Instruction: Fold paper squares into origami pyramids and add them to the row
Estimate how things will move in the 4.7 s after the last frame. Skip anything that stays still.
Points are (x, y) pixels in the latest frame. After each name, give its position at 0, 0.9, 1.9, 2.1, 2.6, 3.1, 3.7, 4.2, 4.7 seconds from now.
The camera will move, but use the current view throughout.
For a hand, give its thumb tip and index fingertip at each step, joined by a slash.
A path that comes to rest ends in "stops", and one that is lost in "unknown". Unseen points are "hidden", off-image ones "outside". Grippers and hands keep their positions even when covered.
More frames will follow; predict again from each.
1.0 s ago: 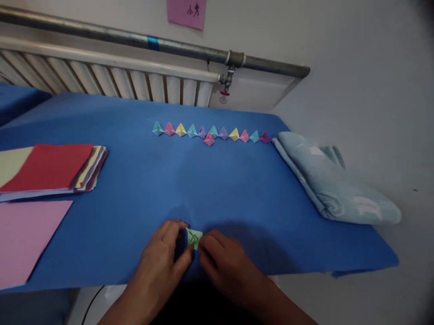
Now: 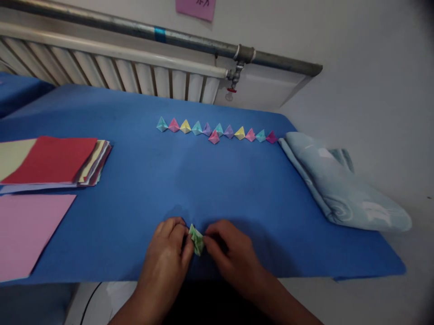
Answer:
left hand: (188, 234)/(192, 235) (190, 228)/(191, 234) (193, 253)/(200, 250) (193, 251)/(203, 245) (194, 250)/(202, 245) (197, 252)/(201, 247) (196, 251)/(202, 248) (194, 239)/(194, 233) (194, 233)/(194, 239)
right hand: (205, 238)/(205, 242) (202, 227)/(205, 233) (207, 227)/(204, 227) (212, 242)/(204, 245) (214, 245)/(210, 249) (211, 254)/(209, 255) (211, 252)/(206, 255) (212, 234)/(209, 236) (202, 230)/(206, 237)

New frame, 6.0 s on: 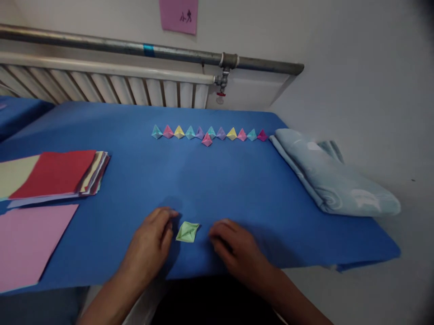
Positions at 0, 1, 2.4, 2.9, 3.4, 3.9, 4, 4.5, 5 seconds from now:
green origami pyramid: (188, 232) (196, 241) (200, 236) stops
left hand: (173, 223)/(180, 219) (190, 231)/(197, 230) (194, 228)/(192, 235) (194, 225)/(196, 230) (193, 224)/(196, 228) (192, 229)/(192, 228) (188, 230)/(190, 227) (188, 240)/(201, 234) (185, 245)/(201, 232)
right hand: (215, 238)/(207, 240) (204, 235)/(201, 234) (203, 225)/(206, 232) (203, 225)/(205, 231) (203, 224)/(203, 229) (205, 225)/(204, 225) (209, 224)/(207, 225) (217, 238)/(199, 234) (218, 239)/(200, 232)

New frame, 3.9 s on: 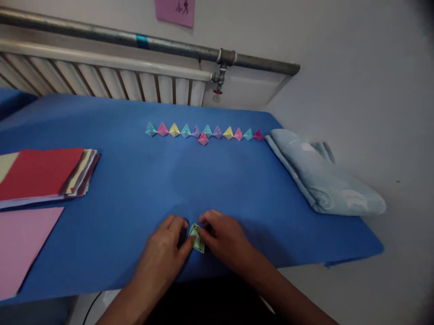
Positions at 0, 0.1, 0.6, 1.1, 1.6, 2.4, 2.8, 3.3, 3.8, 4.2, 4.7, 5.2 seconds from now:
green origami pyramid: (197, 238) (197, 237) (197, 237) (197, 236) (196, 237) (197, 239) (212, 194) (225, 157) (216, 137) stops
left hand: (188, 231)/(188, 230) (184, 232)/(186, 229) (184, 243)/(197, 235) (180, 247)/(197, 234) (179, 249)/(196, 238) (173, 248)/(182, 238) unknown
right hand: (201, 227)/(200, 227) (205, 226)/(203, 226) (213, 240)/(195, 236) (215, 241)/(196, 234) (212, 242)/(196, 243) (208, 255)/(199, 255) unknown

